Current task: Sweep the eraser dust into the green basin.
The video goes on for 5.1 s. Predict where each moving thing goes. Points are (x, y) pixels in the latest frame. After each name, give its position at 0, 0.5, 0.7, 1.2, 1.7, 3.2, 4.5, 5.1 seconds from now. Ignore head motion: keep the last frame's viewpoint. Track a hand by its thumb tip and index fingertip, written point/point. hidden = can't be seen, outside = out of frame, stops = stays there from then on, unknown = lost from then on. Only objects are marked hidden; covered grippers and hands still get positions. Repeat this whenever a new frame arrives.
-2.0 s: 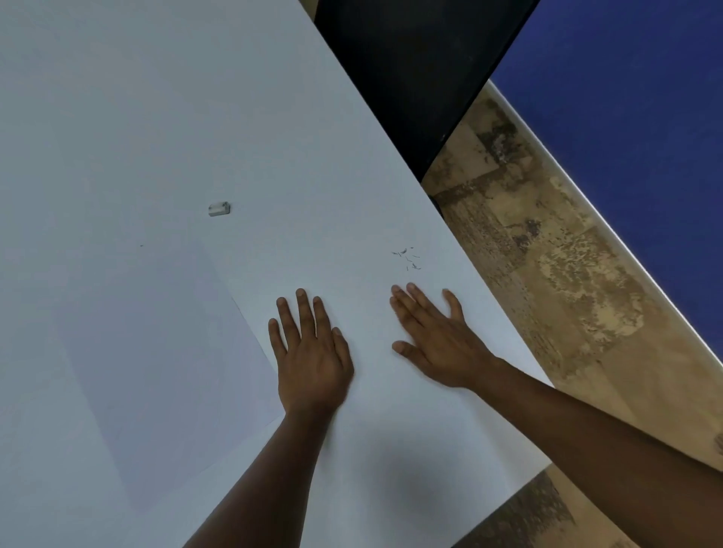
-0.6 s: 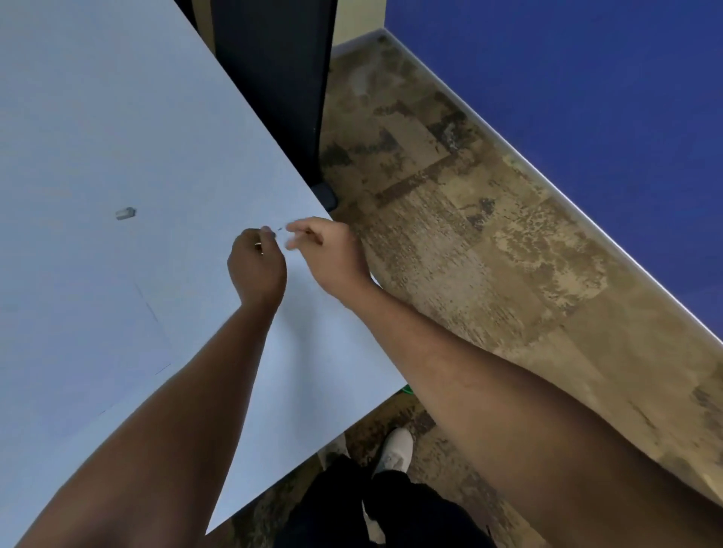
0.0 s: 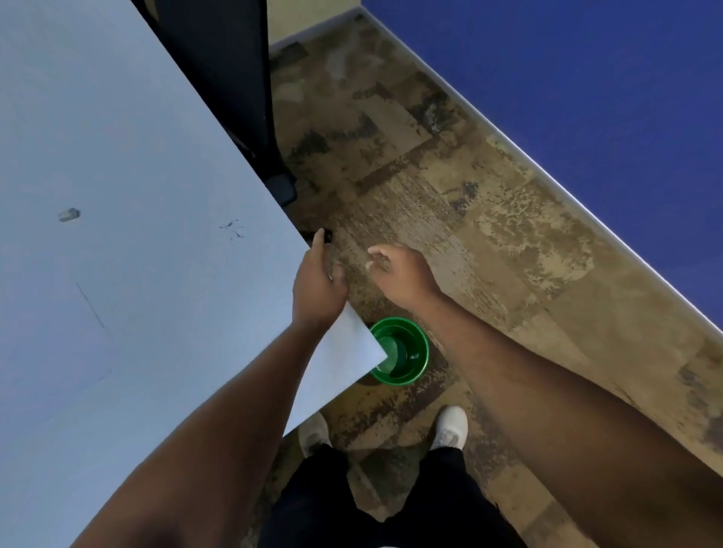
green plastic basin: (396, 351) (396, 351) (396, 351) (393, 352) (392, 352) (385, 219) (329, 232) (334, 240)
left hand: (337, 263)/(318, 229) (426, 309)/(403, 284) (411, 324)/(391, 306) (376, 362)/(362, 352) (377, 366)/(371, 365) (299, 266)/(279, 246) (283, 239)/(261, 223) (274, 240)/(243, 233)
right hand: (370, 263)/(371, 250) (442, 293)/(440, 268) (435, 300)/(434, 277) (414, 335)/(416, 310) (420, 341)/(424, 322) (444, 217)/(448, 212) (360, 225)/(361, 221) (369, 236)/(367, 232)

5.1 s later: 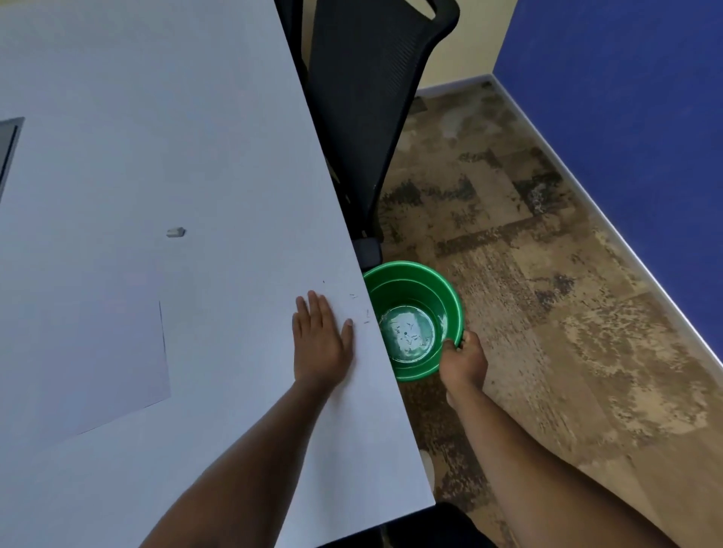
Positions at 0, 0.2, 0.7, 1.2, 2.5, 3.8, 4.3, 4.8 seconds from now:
green plastic basin: (407, 321) (403, 323) (406, 321) (404, 315) (408, 326) (426, 351) (423, 363) (429, 369)
dark eraser dust: (364, 311) (406, 337) (414, 336) hidden (404, 343) hidden (431, 395) (430, 417)
left hand: (348, 321)/(319, 297) (400, 341)/(376, 308) (338, 297)/(315, 280) (418, 337)/(405, 306) (314, 305)/(282, 290) (444, 390)/(420, 356) (316, 360)/(278, 354) (440, 398)/(413, 355)
right hand: (449, 341)/(448, 335) (446, 344)/(445, 336) (448, 341)/(447, 335) (443, 338)/(442, 329) (452, 344)/(449, 340) (471, 374)/(468, 365) (470, 380)/(465, 377) (475, 394)/(474, 386)

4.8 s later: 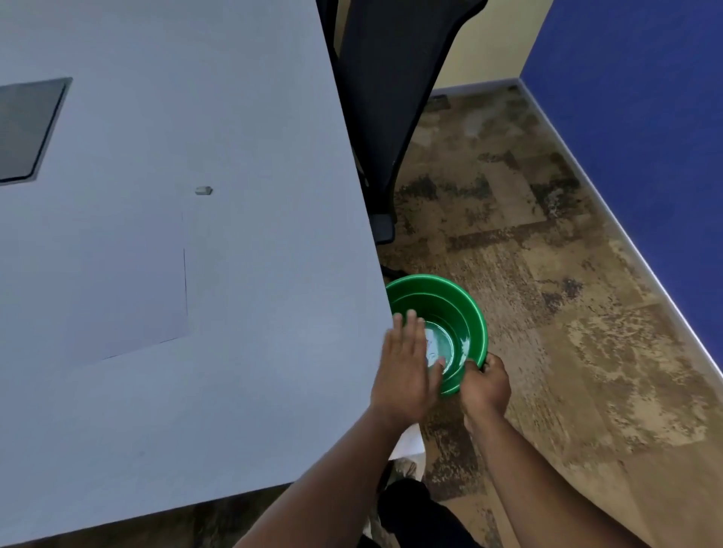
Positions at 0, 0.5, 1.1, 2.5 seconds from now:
green plastic basin: (430, 334) (432, 351) (499, 379) (431, 410)
dark eraser dust: (421, 351) (424, 362) (490, 381) hidden
left hand: (439, 355)/(416, 317) (411, 350)/(382, 315) (475, 403)/(459, 357) (398, 425)/(395, 423)
right hand: (472, 360)/(472, 353) (476, 377)/(474, 372) (555, 431)/(556, 423) (462, 424)/(461, 422)

